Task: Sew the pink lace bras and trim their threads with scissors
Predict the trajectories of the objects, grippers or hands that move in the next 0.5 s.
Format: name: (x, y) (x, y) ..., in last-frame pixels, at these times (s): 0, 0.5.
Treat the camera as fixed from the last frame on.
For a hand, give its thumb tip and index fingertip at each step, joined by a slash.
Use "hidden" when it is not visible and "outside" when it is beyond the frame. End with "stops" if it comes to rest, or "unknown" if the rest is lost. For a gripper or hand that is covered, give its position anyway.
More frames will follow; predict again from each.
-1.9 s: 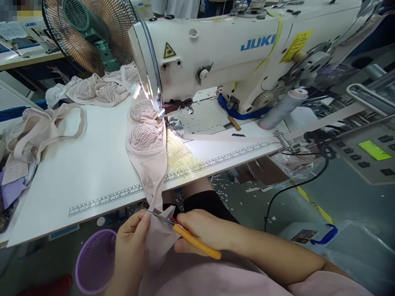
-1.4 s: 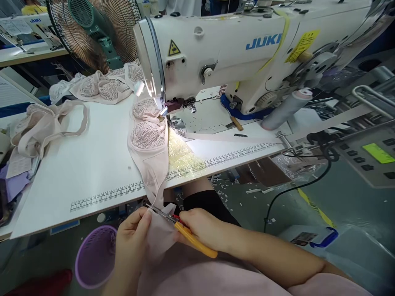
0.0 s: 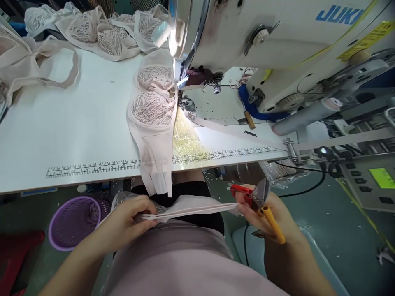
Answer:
red and orange handled scissors: (259, 204) (269, 214)
pink lace bra: (170, 212) (179, 218)
right hand: (236, 203)/(243, 210) (243, 209)/(250, 215)

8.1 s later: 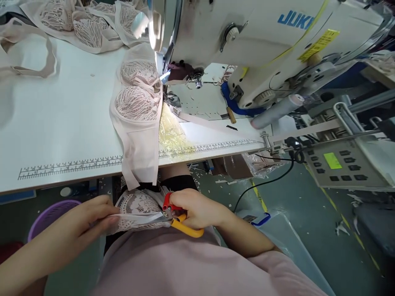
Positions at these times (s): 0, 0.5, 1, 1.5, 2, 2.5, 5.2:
red and orange handled scissors: (173, 215) (192, 213) (217, 188) (216, 189) (220, 199) (220, 193) (208, 130)
pink lace bra: (141, 210) (164, 210) (185, 206) (186, 202) (187, 201) (184, 200) (148, 209)
right hand: (174, 222)/(178, 216) (180, 219)/(194, 211) (199, 204)/(196, 192) (197, 191)/(201, 189) (199, 193)/(203, 193) (195, 193)/(203, 192) (178, 213)/(171, 214)

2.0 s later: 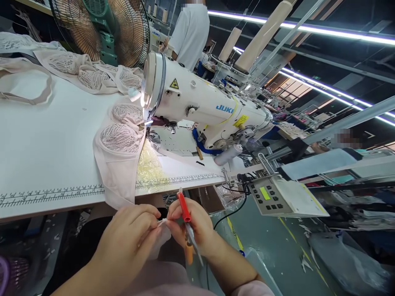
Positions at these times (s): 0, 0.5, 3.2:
red and orange handled scissors: (188, 229) (188, 223) (183, 165)
pink lace bra: (160, 238) (158, 237) (113, 253)
left hand: (154, 225)/(154, 233) (158, 224)/(158, 228) (57, 290)/(70, 278)
right hand: (170, 223)/(173, 222) (166, 223)/(173, 221) (149, 249)/(141, 252)

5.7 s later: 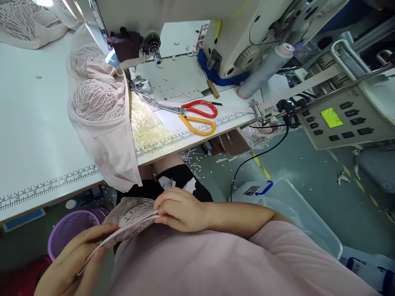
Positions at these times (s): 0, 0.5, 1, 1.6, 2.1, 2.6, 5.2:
pink lace bra: (130, 220) (129, 225) (130, 231) (128, 239) (155, 230) (167, 228) (166, 214)
right hand: (154, 222)/(162, 218) (155, 224)/(165, 221) (160, 227)/(163, 223) (166, 227)/(172, 230) (180, 225)/(177, 215) (149, 208)/(159, 204) (196, 200)/(197, 201)

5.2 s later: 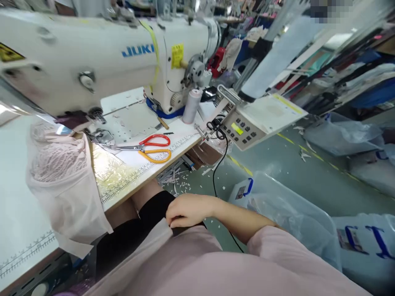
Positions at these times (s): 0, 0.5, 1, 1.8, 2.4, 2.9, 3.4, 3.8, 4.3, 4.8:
red and orange handled scissors: (144, 148) (148, 149) (148, 238) (143, 242) (147, 243) (151, 239) (144, 238) (150, 216) (71, 214) (106, 171)
pink lace bra: (142, 255) (117, 263) (102, 279) (99, 282) (97, 284) (100, 282) (104, 271) (86, 245) outside outside
right hand: (170, 228)/(172, 228) (165, 152)/(160, 150) (155, 272)/(163, 234) (146, 279)/(160, 235) (143, 268)/(160, 242) (147, 260)/(160, 244) (133, 267)/(139, 237) (139, 224)/(152, 215) (71, 221)/(79, 217) (112, 160)/(107, 165)

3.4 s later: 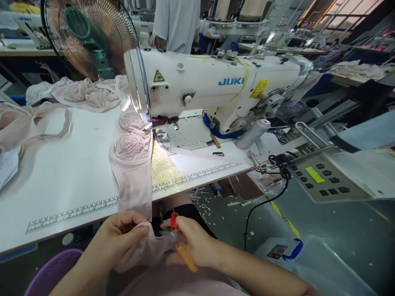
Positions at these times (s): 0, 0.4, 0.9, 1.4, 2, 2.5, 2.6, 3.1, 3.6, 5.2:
red and orange handled scissors: (179, 241) (190, 224) (139, 191) (166, 166) (182, 196) (183, 195) (183, 195) (183, 195) (186, 195) (195, 183)
pink lace bra: (147, 250) (141, 220) (37, 261) (94, 167) (103, 185) (108, 174) (108, 173) (108, 172) (110, 172) (112, 172)
left hand: (149, 224)/(144, 232) (120, 194)/(117, 199) unknown
right hand: (166, 262)/(173, 236) (179, 225)/(191, 222) (141, 196)/(148, 195) (176, 159)/(172, 161) (185, 191)/(179, 187) (185, 192)/(180, 188) (185, 192)/(180, 188) (185, 193)/(182, 190) (188, 194)/(187, 191) (195, 185)/(189, 183)

